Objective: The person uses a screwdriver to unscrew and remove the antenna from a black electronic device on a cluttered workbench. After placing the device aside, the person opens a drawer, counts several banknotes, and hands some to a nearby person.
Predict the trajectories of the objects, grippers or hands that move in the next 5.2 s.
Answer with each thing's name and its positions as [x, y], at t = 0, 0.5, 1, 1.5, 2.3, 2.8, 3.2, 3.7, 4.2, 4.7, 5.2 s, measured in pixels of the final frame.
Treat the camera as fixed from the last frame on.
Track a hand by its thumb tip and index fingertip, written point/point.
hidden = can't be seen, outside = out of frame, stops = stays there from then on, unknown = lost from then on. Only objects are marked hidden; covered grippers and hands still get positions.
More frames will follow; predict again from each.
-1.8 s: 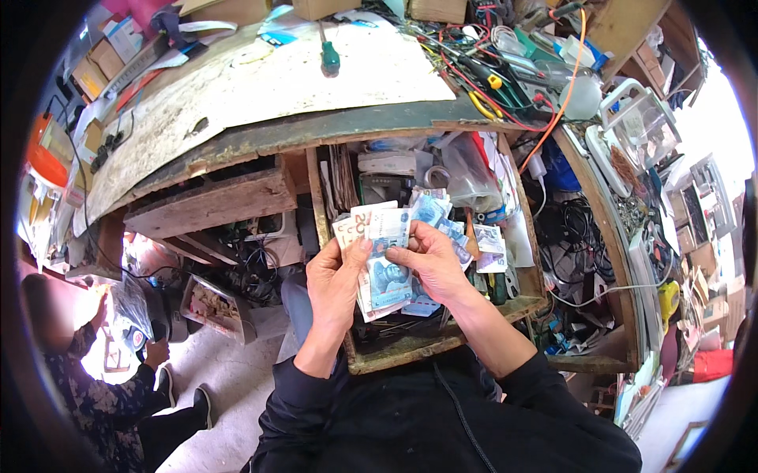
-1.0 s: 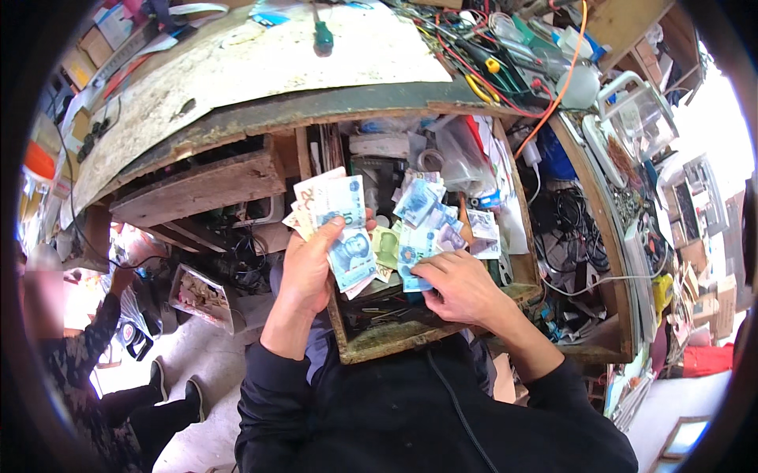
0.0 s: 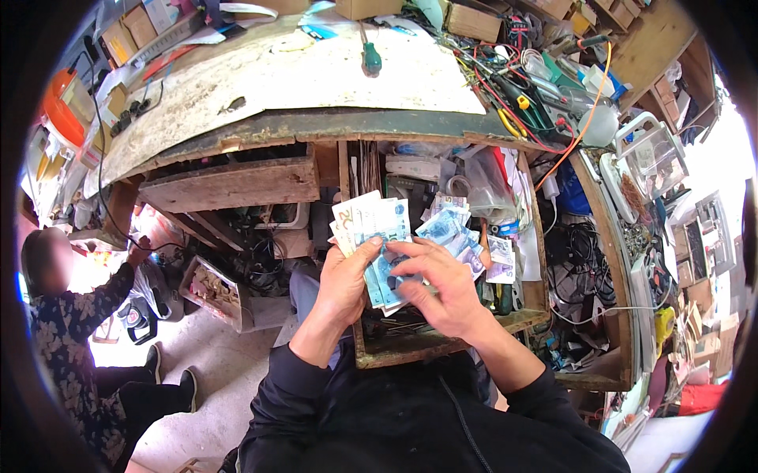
fanned stack of blue and brown banknotes: [374, 242] [380, 243] [379, 244] [367, 240] [286, 249] [175, 274] [145, 314] [140, 316] [138, 319] [135, 320] [118, 325]
single blue banknote: [391, 252] [402, 246] [398, 244] [385, 240] [300, 251] hidden hidden hidden hidden hidden hidden
left hand: [378, 238]/[383, 225] [376, 241]/[382, 227] [355, 235]/[372, 226] [347, 237]/[358, 223] [291, 266]/[281, 251] [178, 281]/[170, 274] [151, 315]/[143, 314] [148, 319]/[139, 322] [144, 321]/[136, 324] [140, 323]/[133, 327] [118, 331]/[120, 328]
right hand: [400, 287]/[404, 268] [400, 242]/[408, 245] [400, 236]/[397, 231] [388, 229]/[384, 221] [304, 248]/[299, 235] [349, 248]/[345, 239] [424, 226]/[422, 223] [430, 223]/[429, 221] [427, 225]/[427, 223] [425, 226]/[425, 224] [428, 232]/[425, 230]

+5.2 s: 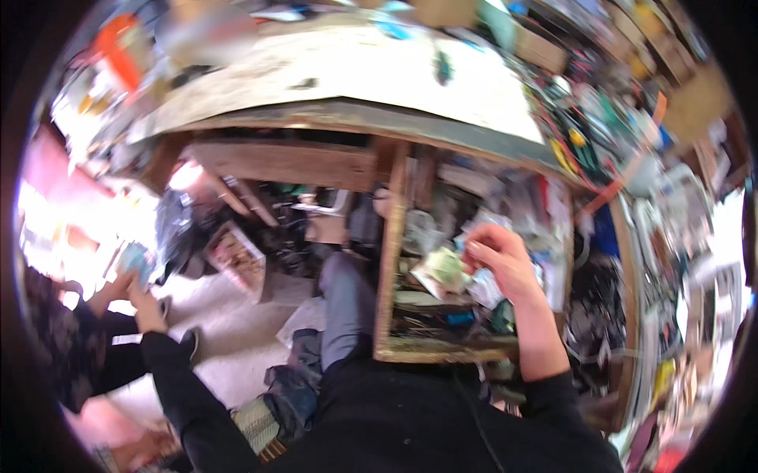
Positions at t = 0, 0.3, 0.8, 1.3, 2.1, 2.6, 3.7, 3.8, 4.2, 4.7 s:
fanned stack of blue and brown banknotes: [135, 263] [112, 253] hidden hidden hidden hidden hidden hidden hidden hidden
bunch of assorted crumpled banknotes: [469, 270] [469, 270] [473, 260] [475, 256] [476, 252] [475, 253] [506, 256] [484, 274] [436, 286] [490, 267]
left hand: [134, 269]/[136, 267] [122, 255]/[128, 253] [151, 225]/[156, 225] [399, 272]/[400, 265] [430, 290]/[441, 277] [427, 291]/[438, 279] [426, 290]/[430, 282] [427, 289]/[430, 281] [424, 282]/[440, 272] [428, 271]/[442, 258]
right hand: [474, 245]/[471, 243] [521, 247]/[517, 245] [508, 286]/[517, 247] [502, 280]/[512, 239] [496, 254]/[504, 241] [500, 264]/[507, 247] [513, 257]/[517, 246] [493, 276]/[492, 261] [444, 282]/[447, 252] [501, 269]/[514, 263]

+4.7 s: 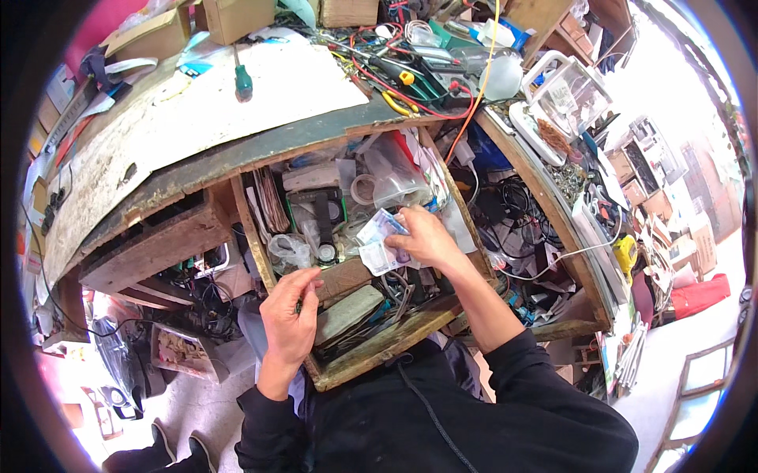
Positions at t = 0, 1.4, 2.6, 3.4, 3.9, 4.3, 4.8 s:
bunch of assorted crumpled banknotes: [383, 240] [442, 232] [382, 257] [348, 252] [365, 265] [346, 254] [346, 245]
left hand: [311, 290]/[315, 271] [328, 301]/[333, 289] [361, 269]/[369, 257] [318, 231]/[325, 229] [373, 265]/[367, 247] [348, 252]/[337, 239] [353, 258]/[307, 221]
right hand: [388, 240]/[399, 226] [444, 242]/[441, 220] [386, 270]/[375, 227] [348, 260]/[347, 205] [351, 259]/[339, 222] [376, 211]/[355, 209] [343, 243]/[342, 228]

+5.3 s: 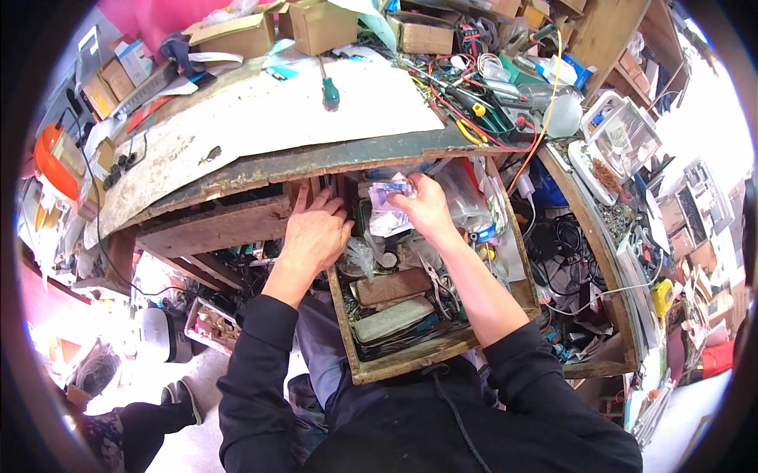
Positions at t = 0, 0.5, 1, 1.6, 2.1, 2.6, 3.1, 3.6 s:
bunch of assorted crumpled banknotes: [390, 203] [362, 197] hidden hidden hidden hidden hidden hidden
wooden drawer: [420, 266] [420, 266] [420, 266] [420, 266] [416, 270] [421, 266] [429, 244] [423, 210]
left hand: [350, 224]/[340, 216] [348, 227]/[342, 216] [347, 237]/[340, 210] [341, 219]/[337, 201] [326, 316]/[342, 311] [328, 319]/[347, 313] [324, 287]/[346, 283] [301, 228]/[320, 224]
right hand: [391, 196]/[398, 182] [364, 197]/[370, 182] [344, 205]/[349, 184] [362, 219]/[357, 199] [460, 317]/[464, 312] [458, 333]/[472, 340] [461, 287]/[476, 298] [428, 213]/[439, 219]

